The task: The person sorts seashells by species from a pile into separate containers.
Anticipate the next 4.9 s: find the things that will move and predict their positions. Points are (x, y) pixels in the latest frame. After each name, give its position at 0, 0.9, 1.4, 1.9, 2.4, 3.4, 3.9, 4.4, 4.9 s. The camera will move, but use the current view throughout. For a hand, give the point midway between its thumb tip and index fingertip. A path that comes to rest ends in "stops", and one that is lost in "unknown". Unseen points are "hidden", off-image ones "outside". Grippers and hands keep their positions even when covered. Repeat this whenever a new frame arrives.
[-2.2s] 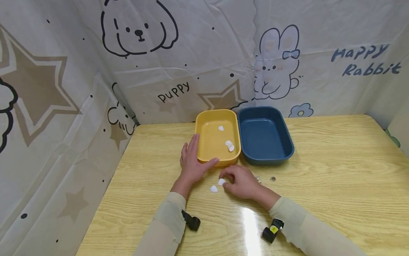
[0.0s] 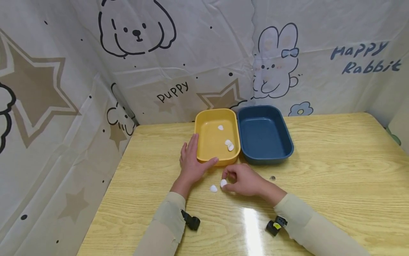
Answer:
white clam shell: (224, 183) (222, 170) (223, 149) (223, 134) (224, 127) (224, 133) (227, 124) stops
right hand: (222, 183) (221, 171) (222, 150) (222, 134) (224, 127) (224, 126) (225, 124) (225, 128) (219, 142)

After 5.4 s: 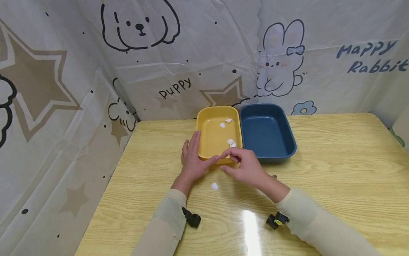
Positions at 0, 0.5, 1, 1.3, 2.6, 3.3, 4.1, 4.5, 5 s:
white clam shell: (215, 186) (215, 186) (215, 186) (214, 186) (216, 188) (219, 186) (219, 168) (219, 153) (221, 136)
right hand: (220, 163) (216, 178) (214, 184) (214, 185) (216, 187) (218, 185) (219, 167) (220, 153) (221, 136)

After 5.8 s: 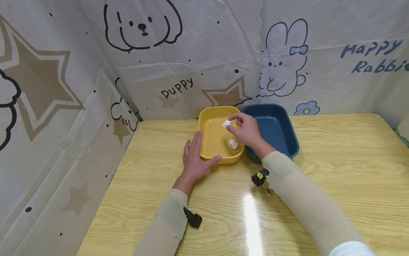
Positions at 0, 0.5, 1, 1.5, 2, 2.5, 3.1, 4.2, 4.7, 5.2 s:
white clam shell: (228, 123) (228, 132) (230, 137) stops
right hand: (227, 124) (227, 124) (231, 121) (234, 124) (238, 130) (244, 141) (251, 164) (253, 175) stops

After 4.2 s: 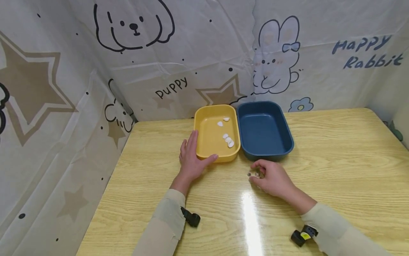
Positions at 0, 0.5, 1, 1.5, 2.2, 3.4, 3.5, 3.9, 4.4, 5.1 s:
small gray snail shell: (249, 174) (249, 174) (249, 174) (249, 173) (251, 171) (255, 141) (255, 138) (253, 128) (248, 122) (250, 120)
right hand: (249, 172) (248, 173) (248, 173) (248, 174) (249, 172) (254, 142) (254, 140) (252, 129) (247, 122) (248, 120)

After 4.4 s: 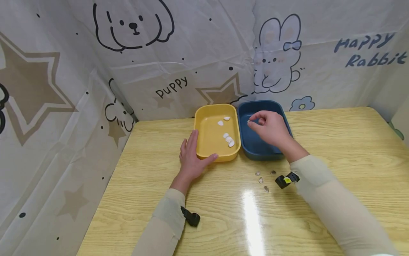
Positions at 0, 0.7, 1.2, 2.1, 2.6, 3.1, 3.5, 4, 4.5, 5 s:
small gray snail shell: (249, 122) (250, 119) (251, 121) (248, 144) stops
right hand: (247, 122) (248, 120) (249, 121) (252, 119) (255, 123) (260, 131) (264, 140) (269, 154) (272, 164) (273, 169)

